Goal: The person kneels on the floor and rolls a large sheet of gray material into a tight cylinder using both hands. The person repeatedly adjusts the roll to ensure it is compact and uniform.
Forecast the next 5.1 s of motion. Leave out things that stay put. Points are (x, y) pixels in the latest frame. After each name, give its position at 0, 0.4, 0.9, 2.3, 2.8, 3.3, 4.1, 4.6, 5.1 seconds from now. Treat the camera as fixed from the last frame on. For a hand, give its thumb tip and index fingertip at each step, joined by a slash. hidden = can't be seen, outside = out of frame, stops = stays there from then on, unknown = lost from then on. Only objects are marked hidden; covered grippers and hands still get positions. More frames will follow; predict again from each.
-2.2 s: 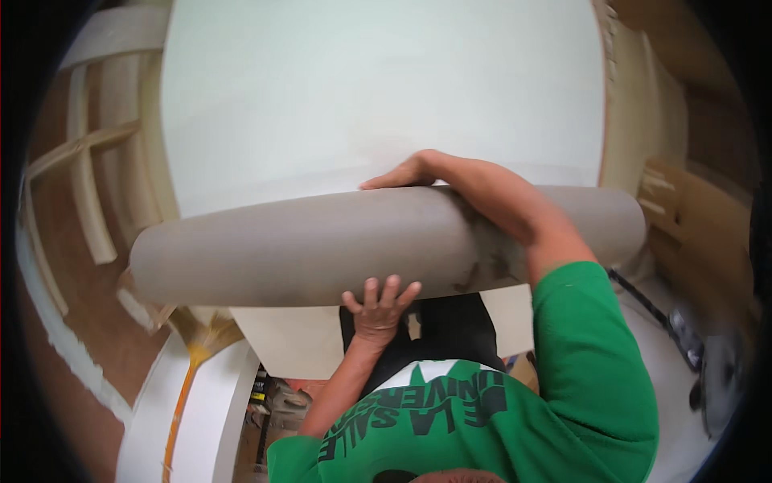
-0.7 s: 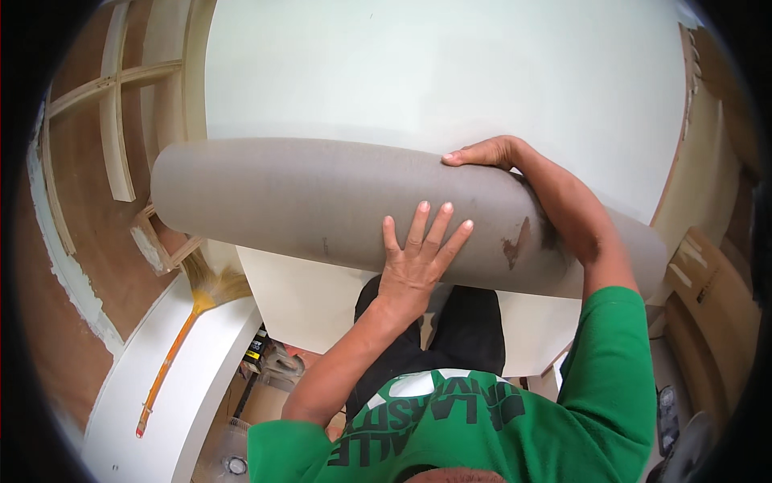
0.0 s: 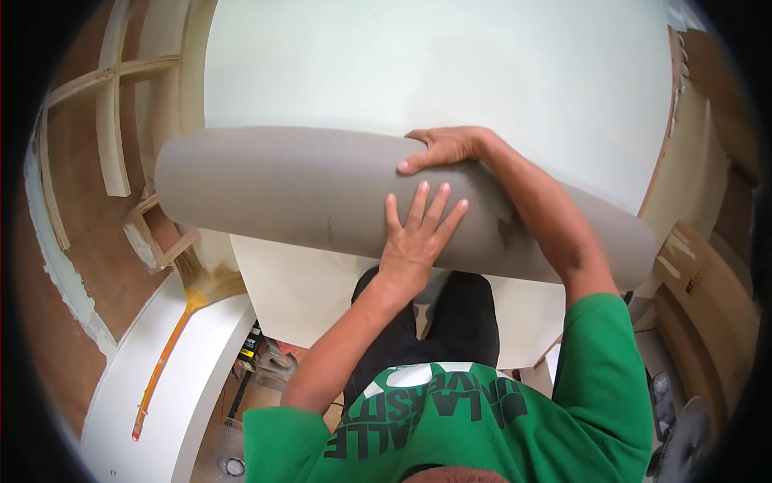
large gray-backed white laminate sheet: (401, 199) (405, 204) (439, 211) (424, 160) (456, 112) (474, 52) (431, 5) (536, 63) (482, 12)
left hand: (427, 248)/(465, 208) (427, 246)/(465, 195) (420, 255)/(460, 197) (453, 220)/(461, 168) (477, 93)/(465, 61) outside (480, 14)/outside (447, 7)/outside outside
right hand: (404, 179)/(410, 148) (403, 166)/(414, 149) (433, 176)/(452, 153) (471, 195)/(489, 112) (482, 74)/(495, 53) (451, 82)/(494, 17) (497, 32)/outside (479, 13)/outside outside

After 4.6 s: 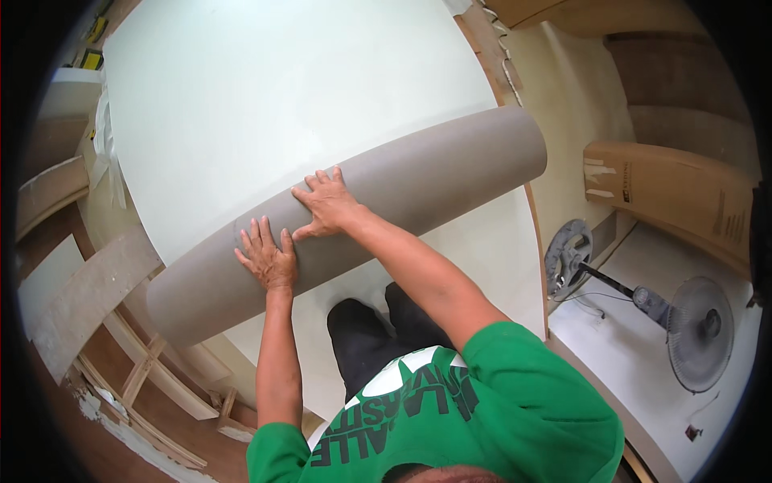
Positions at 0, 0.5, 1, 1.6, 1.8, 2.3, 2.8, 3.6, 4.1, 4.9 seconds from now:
large gray-backed white laminate sheet: (356, 214) (302, 218) (292, 225) (344, 217) (354, 220) (361, 251) (346, 273) (344, 332) (423, 400) (426, 381)
left hand: (285, 232)/(263, 217) (282, 189)/(263, 182) (279, 205)/(260, 198) (291, 218)/(272, 206) (289, 233)/(269, 217) (315, 290)/(287, 279) (314, 274)/(288, 254) (365, 378)/(347, 377) (354, 401)/(365, 371) (384, 383)/(390, 364)
right hand: (300, 237)/(299, 186) (313, 174)/(323, 148) (311, 185)/(322, 161) (328, 220)/(334, 177) (329, 235)/(335, 191) (356, 229)/(369, 202) (398, 269)/(404, 232) (376, 276)/(381, 239) (472, 438)/(477, 443) (488, 422)/(481, 422)

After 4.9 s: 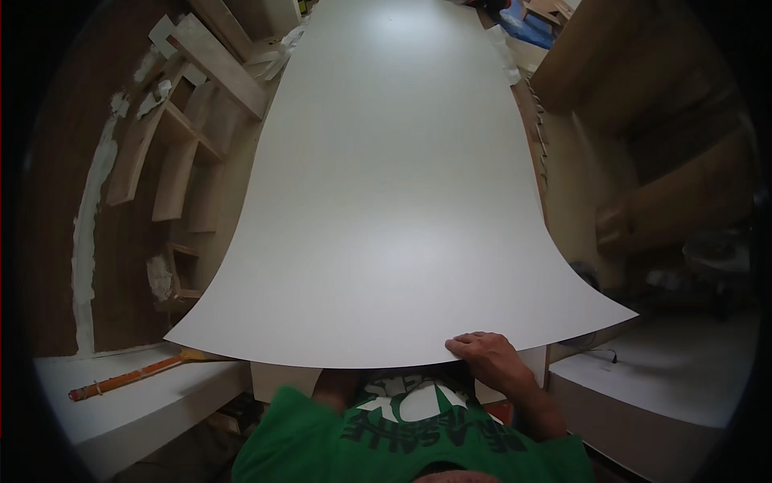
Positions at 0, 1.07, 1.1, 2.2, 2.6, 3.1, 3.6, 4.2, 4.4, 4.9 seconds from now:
large gray-backed white laminate sheet: (404, 284) (385, 175) (386, 168) (383, 181) (377, 199) (373, 210) (376, 210) (375, 203) stops
left hand: (348, 306)/(363, 307) (366, 169)/(353, 127) (368, 157)/(357, 116) (384, 237)/(388, 192) (375, 232)/(394, 206) (382, 235)/(398, 212) (383, 232)/(396, 210) (372, 220)/(394, 192) (371, 217)/(393, 189) (372, 213)/(394, 184)
right hand: (468, 348)/(458, 343) (458, 129)/(452, 120) (457, 118)/(450, 110) (383, 140)/(388, 138) (377, 164)/(386, 173) (378, 176)/(387, 191) (376, 179)/(385, 199) (374, 177)/(381, 195) (373, 175)/(379, 194) (373, 169)/(382, 195)

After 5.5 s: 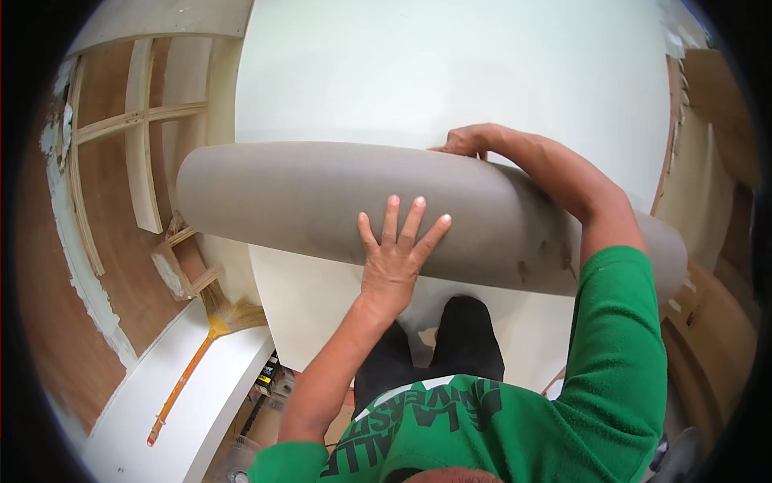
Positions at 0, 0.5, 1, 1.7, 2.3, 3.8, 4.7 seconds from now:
large gray-backed white laminate sheet: (428, 215) (414, 216) (444, 206) (461, 215) (447, 211) (433, 212) (443, 186)
left hand: (403, 254)/(445, 220) (409, 254)/(452, 224) (405, 245)/(446, 189) (400, 244)/(440, 186) (403, 239)/(444, 183) (408, 245)/(446, 175) (415, 239)/(455, 207)
right hand: (421, 149)/(436, 159) (428, 154)/(440, 175) (426, 145)/(450, 151) (427, 162)/(441, 159) (468, 179)/(492, 162) (426, 153)/(444, 148) (464, 203)/(481, 136)

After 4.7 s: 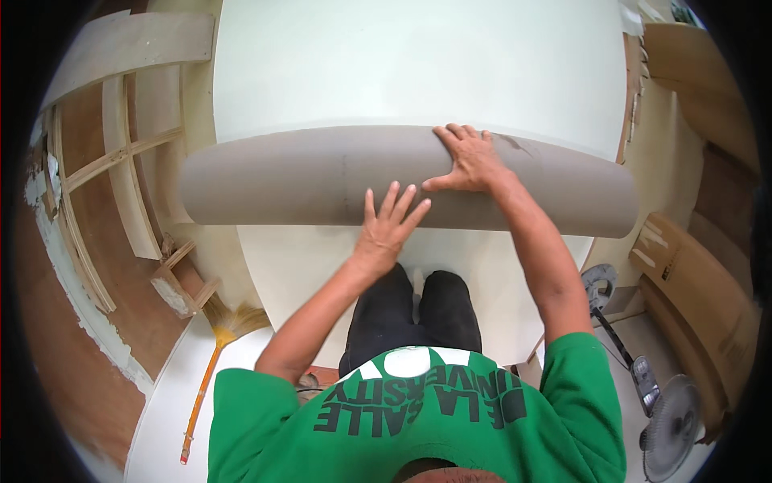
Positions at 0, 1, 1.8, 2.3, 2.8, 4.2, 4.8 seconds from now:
large gray-backed white laminate sheet: (410, 178) (410, 145) (422, 107) (421, 82) (400, 51) outside outside
left hand: (392, 227)/(422, 195) (399, 191)/(431, 118) (396, 122)/(418, 58) (417, 108)/(395, 65) (435, 27)/(417, 13) outside outside
right hand: (429, 190)/(438, 129) (421, 95)/(433, 107) (421, 115)/(438, 65) (415, 58)/(432, 43) (441, 49)/(459, 22) outside outside

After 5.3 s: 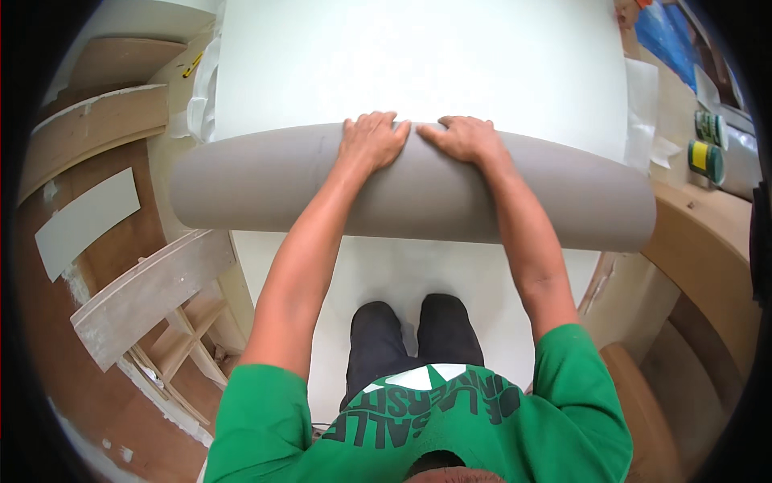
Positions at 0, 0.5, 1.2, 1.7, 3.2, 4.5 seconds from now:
large gray-backed white laminate sheet: (414, 181) (404, 174) (402, 274) (416, 237) (412, 262) (414, 154)
left hand: (404, 122)/(389, 113) (425, 186)/(404, 139) (413, 284)/(395, 247) (407, 177)/(396, 168) (402, 254)/(390, 221) (425, 105)/(403, 96)
right hand: (420, 131)/(445, 130) (416, 118)/(429, 124) (408, 220)/(427, 215) (410, 242)/(439, 210) (406, 205)/(421, 200) (444, 69)/(458, 42)

